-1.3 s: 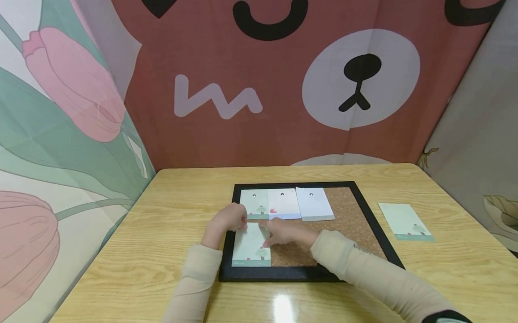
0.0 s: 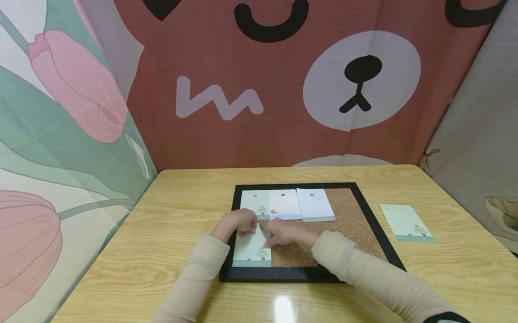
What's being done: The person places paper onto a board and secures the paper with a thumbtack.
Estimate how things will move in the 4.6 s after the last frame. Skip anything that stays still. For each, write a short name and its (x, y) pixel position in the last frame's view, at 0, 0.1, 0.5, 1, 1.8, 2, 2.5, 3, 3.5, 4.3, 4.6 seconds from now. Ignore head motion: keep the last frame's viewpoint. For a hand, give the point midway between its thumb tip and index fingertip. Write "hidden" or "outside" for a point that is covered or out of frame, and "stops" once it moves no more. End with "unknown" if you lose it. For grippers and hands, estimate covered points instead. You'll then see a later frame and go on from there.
left hand: (254, 232) (254, 232) (253, 232) (255, 231) (255, 231) (255, 232) (254, 235) (251, 245) stops
right hand: (262, 235) (261, 235) (261, 234) (261, 234) (261, 234) (261, 234) (261, 235) (262, 236) (261, 235) (289, 227) (298, 224)

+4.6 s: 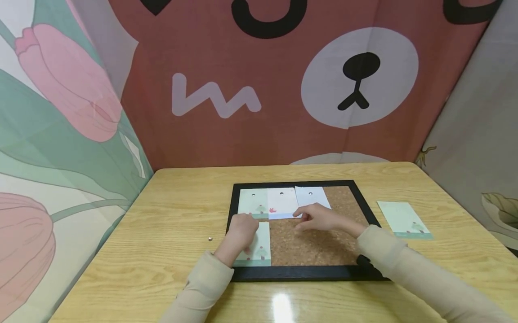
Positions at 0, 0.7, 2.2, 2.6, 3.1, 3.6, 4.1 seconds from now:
right hand: (297, 223) (320, 209) (353, 205) (362, 205) (375, 201) (387, 204) (391, 207)

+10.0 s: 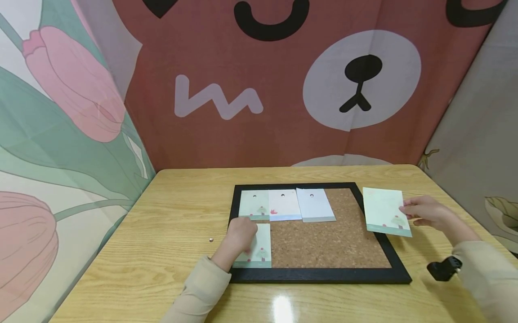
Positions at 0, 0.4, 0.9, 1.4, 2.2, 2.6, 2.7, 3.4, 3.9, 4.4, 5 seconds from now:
light green note paper with tree print: (386, 212) (375, 214) (365, 215) (359, 217) (352, 219) (349, 220) (348, 221) (337, 225) (331, 230) (326, 232) (323, 235)
right hand: (399, 210) (390, 213) (382, 215) (377, 216) (370, 217) (367, 219) (365, 219) (354, 223) (346, 227) (340, 229) (337, 230)

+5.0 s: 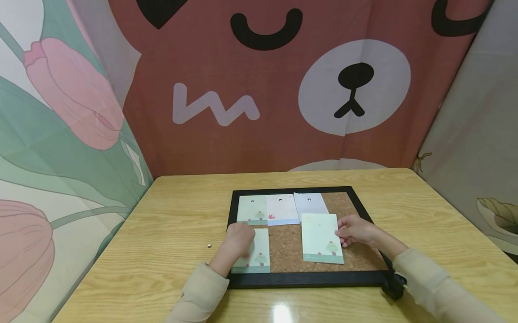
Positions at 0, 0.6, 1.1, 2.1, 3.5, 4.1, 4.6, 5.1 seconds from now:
light green note paper with tree print: (321, 239) (313, 240) (310, 241) (304, 244) (292, 247) stops
right hand: (335, 234) (328, 235) (325, 237) (317, 238) (307, 240) stops

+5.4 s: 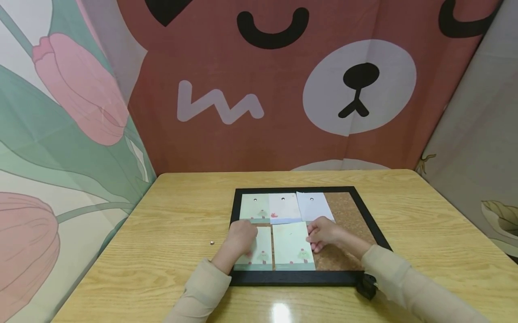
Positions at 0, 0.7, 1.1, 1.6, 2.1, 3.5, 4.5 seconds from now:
left hand: (250, 249) (250, 249) (250, 249) (250, 248) (250, 249) (250, 249) (242, 240)
right hand: (307, 240) (307, 239) (306, 239) (305, 240) (305, 240) (298, 247) (298, 248)

